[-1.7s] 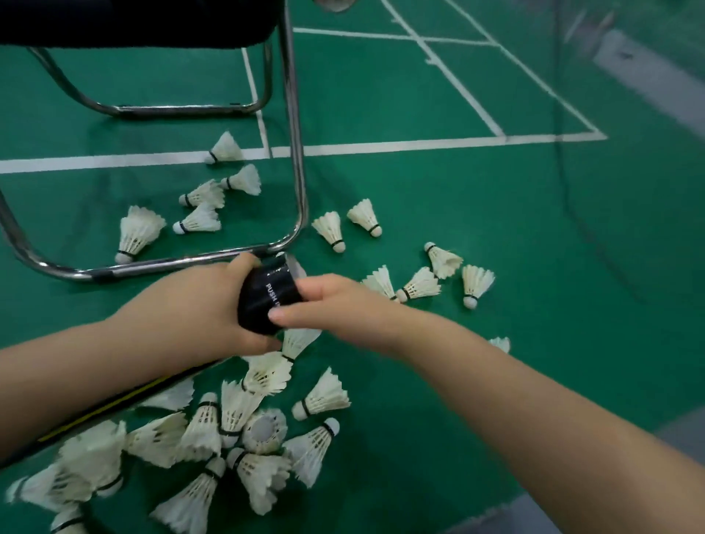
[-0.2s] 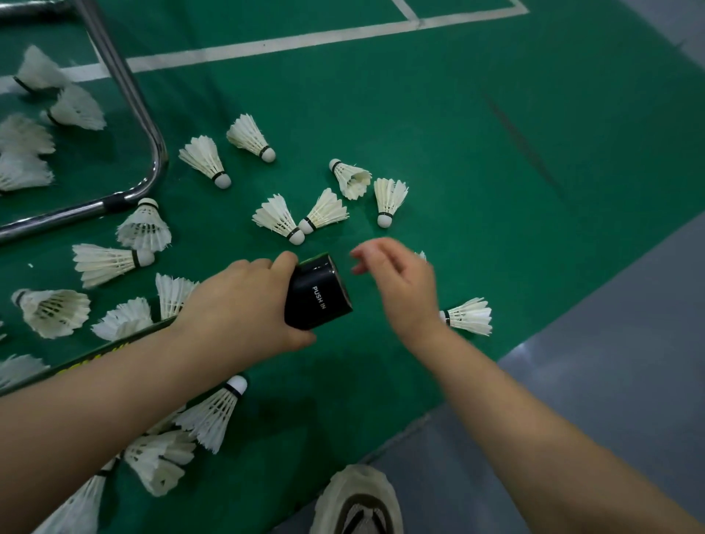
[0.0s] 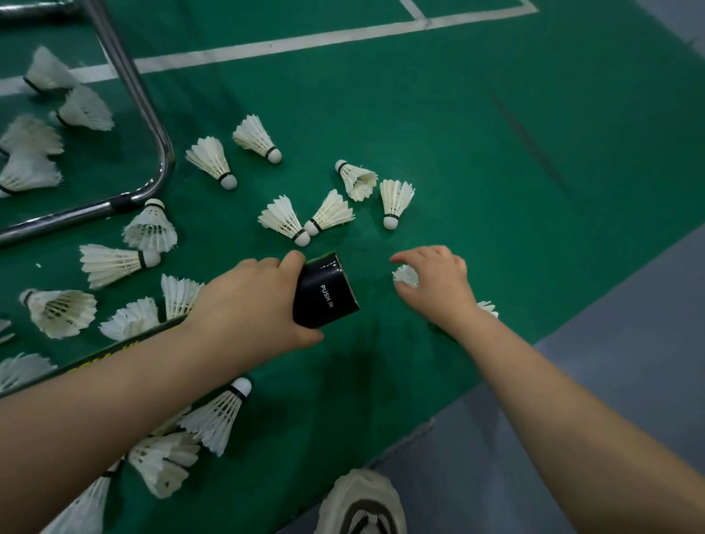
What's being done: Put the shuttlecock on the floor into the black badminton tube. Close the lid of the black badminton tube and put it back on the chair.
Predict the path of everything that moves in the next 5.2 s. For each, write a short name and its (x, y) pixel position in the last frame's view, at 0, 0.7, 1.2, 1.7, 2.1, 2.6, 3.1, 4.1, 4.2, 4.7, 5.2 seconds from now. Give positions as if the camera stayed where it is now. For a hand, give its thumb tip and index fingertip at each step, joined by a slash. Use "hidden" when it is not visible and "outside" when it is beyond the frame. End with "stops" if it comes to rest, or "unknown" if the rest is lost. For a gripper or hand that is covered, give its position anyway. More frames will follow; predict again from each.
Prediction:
black shuttlecock tube: (171, 344) (198, 329) (195, 321) outside hidden hidden outside hidden hidden hidden outside
white feather shuttlecock: (407, 276) (410, 235) (349, 233) hidden hidden hidden hidden hidden hidden hidden hidden
left hand: (329, 324)/(304, 267) (346, 310)/(317, 260) (334, 296)/(301, 245) (200, 279)/(148, 189) unknown
right hand: (398, 277)/(391, 257) (414, 222)/(409, 224) (337, 256)/(333, 257) (149, 310)/(156, 288) unknown

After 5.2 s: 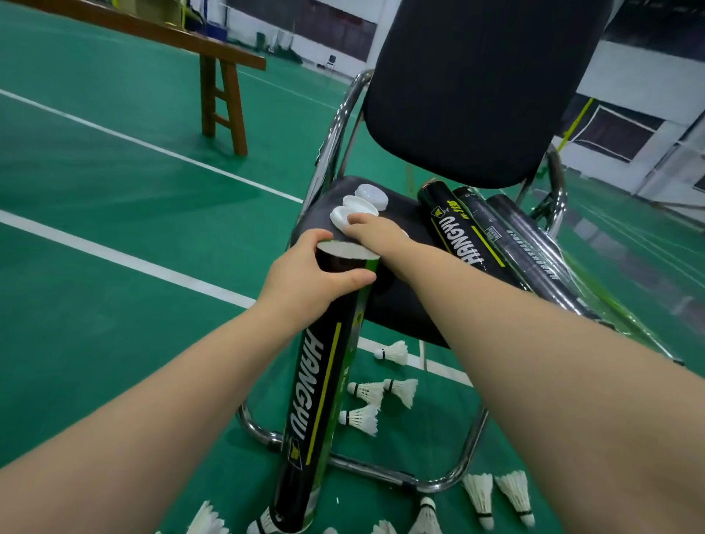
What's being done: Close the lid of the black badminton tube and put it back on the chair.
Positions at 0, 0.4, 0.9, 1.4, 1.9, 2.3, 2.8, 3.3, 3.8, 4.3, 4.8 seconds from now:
black shuttlecock tube: (323, 374) (306, 372) (329, 423) outside outside outside outside hidden hidden (622, 234) (479, 251)
white plastic tube lid: (344, 219) (351, 237) (378, 276) (426, 371) (405, 395) (398, 401) (513, 470) hidden hidden (639, 274) (462, 326)
left hand: (371, 269)/(334, 228) (379, 287)/(345, 238) (410, 336)/(366, 270) (483, 461)/(455, 381) (458, 482)/(424, 392) (458, 475)/(411, 409) outside/(494, 396) unknown
right hand: (345, 229)/(339, 233) (345, 237)/(355, 245) (410, 242)/(390, 244) (445, 329)/(425, 343) (398, 377)/(380, 363) (392, 376)/(381, 367) outside/(439, 366) unknown

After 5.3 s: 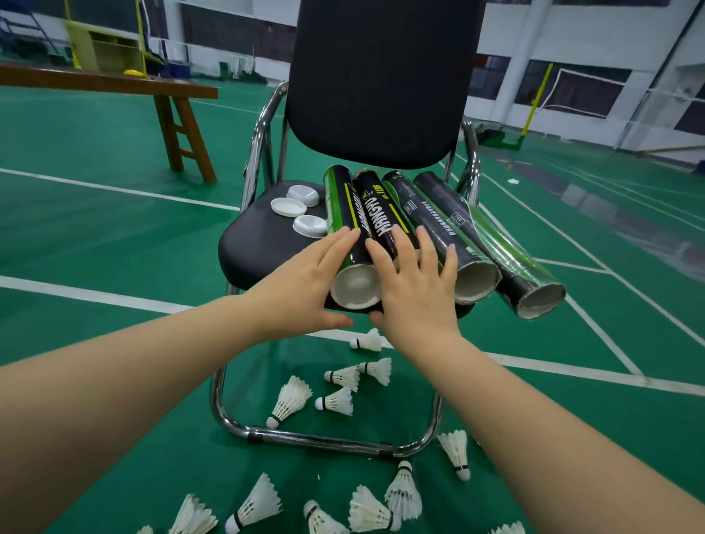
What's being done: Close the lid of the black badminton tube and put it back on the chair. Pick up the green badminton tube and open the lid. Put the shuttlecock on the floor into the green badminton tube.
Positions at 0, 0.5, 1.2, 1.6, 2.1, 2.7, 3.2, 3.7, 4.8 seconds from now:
white plastic tube lid: (357, 287) (371, 288) (371, 288) (371, 288) (371, 288) (371, 288) hidden hidden hidden
green and black tube with tan rim: (382, 218) (391, 219) hidden hidden outside outside (238, 516) (231, 512) (251, 512)
white feather shuttlecock: (403, 491) (403, 491) (403, 491) (403, 491) (403, 491) (403, 491) (403, 491) (403, 491) (403, 461)
left hand: (355, 320)/(357, 224) (375, 341)/(374, 241) (377, 270)/(432, 90) (234, 521)/(270, 284) (223, 517)/(238, 369) (313, 513)/(314, 407) (323, 511)/(324, 419) (319, 519)/(319, 442) (344, 508)/(336, 439)
right hand: (373, 311)/(372, 241) (407, 269)/(407, 229) (342, 317)/(392, 220) outside/(152, 432) outside/(206, 453) (301, 527)/(308, 445) (380, 442)/(380, 421) (433, 507)/(424, 489) (420, 457)/(418, 451)

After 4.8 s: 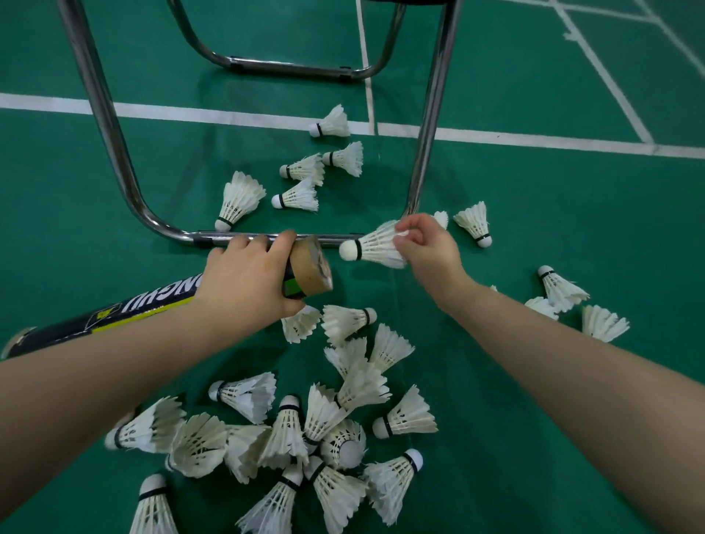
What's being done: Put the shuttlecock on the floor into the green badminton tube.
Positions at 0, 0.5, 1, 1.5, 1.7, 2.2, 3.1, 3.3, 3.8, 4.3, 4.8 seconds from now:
green and black tube with tan rim: (171, 308) (234, 315) (254, 332) (246, 318) (243, 317) (245, 315) (241, 319) (244, 320) (244, 320) (267, 321) (285, 321)
white feather shuttlecock: (377, 246) (384, 275) hidden hidden hidden hidden hidden hidden hidden hidden hidden
white feather shuttlecock: (441, 220) (441, 220) (441, 220) (441, 220) (432, 220) (442, 220) (410, 257) (414, 253) (413, 260) (413, 282) (424, 278)
left hand: (309, 295)/(292, 229) (363, 308)/(346, 233) (379, 325)/(363, 250) (373, 305)/(354, 236) (373, 303)/(352, 236) (375, 300)/(356, 235) (379, 298)/(358, 233) (381, 297)/(359, 230) (380, 298)/(358, 229) (399, 294)/(374, 233) (408, 295)/(384, 243)
right hand: (397, 238)/(394, 231) (388, 258)/(374, 263) (383, 262)/(371, 277) (444, 242)/(440, 220) (424, 241)/(423, 210) (431, 248)/(423, 214) (430, 244)/(418, 252) (434, 241)/(422, 249) (423, 253)/(424, 249) (427, 253)/(414, 268) (482, 237)/(482, 202)

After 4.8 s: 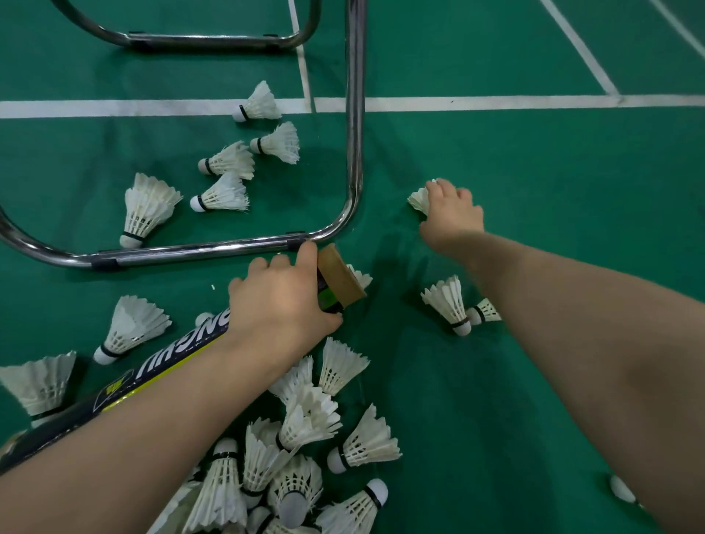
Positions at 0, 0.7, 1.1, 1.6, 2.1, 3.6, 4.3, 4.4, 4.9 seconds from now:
green and black tube with tan rim: (187, 361) (187, 352) (191, 361) (216, 362) (241, 376) (294, 393) (320, 410) (325, 411) (403, 460)
white feather shuttlecock: (422, 199) (424, 209) (398, 258) (401, 290) stops
white feather shuttlecock: (485, 313) (485, 313) (485, 313) (485, 313) (504, 302) (457, 416) stops
white feather shuttlecock: (577, 309) (577, 309) (577, 309) (577, 309) (577, 309) (567, 303) (541, 332) (517, 337) (517, 337)
left hand: (345, 305)/(310, 245) (343, 302)/(308, 238) (348, 312)/(313, 256) (357, 322)/(324, 264) (392, 345)/(362, 277) (431, 380)/(407, 304) (452, 399)/(433, 321) (457, 403)/(436, 325) (541, 469)/(521, 379)
right hand: (434, 220)/(431, 180) (447, 215)/(441, 213) (411, 229)/(411, 248) (509, 280)/(505, 259) (510, 289)/(507, 295) (578, 301)/(590, 273) (572, 314)/(557, 322) (574, 316)/(551, 327) (670, 418)/(652, 423)

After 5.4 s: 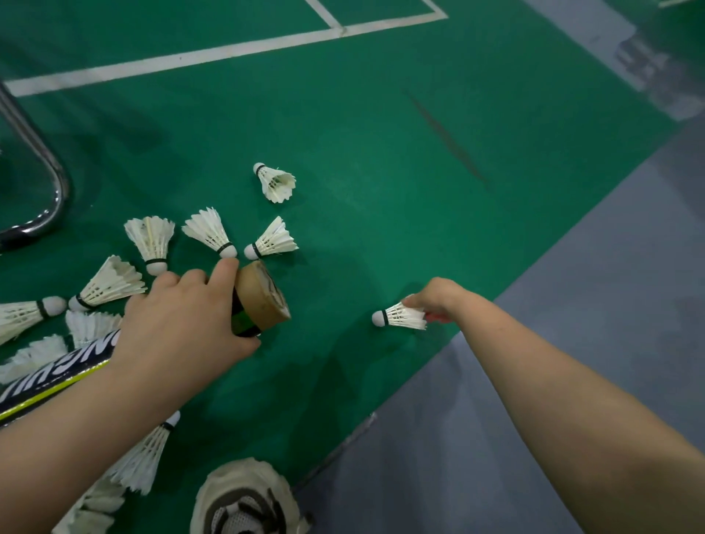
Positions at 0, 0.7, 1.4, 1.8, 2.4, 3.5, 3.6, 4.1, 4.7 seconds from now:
green and black tube with tan rim: (116, 363) outside outside outside outside outside outside outside outside
white feather shuttlecock: (401, 316) (332, 299) (264, 289) stops
white feather shuttlecock: (144, 456) (144, 456) (144, 456) (144, 456) (77, 514) outside stops
white feather shuttlecock: hidden (82, 505) (82, 505) (82, 505) (82, 505) (15, 496) outside outside outside
left hand: (269, 329)/(235, 261) (206, 342)/(157, 275) (10, 436)/outside outside outside outside outside outside outside
right hand: (405, 301)/(422, 312) (352, 291)/(346, 298) (286, 270)/(280, 275) (182, 333)/(180, 333) (79, 485)/(87, 480) (41, 469)/(61, 438) (15, 479)/(38, 435) outside outside

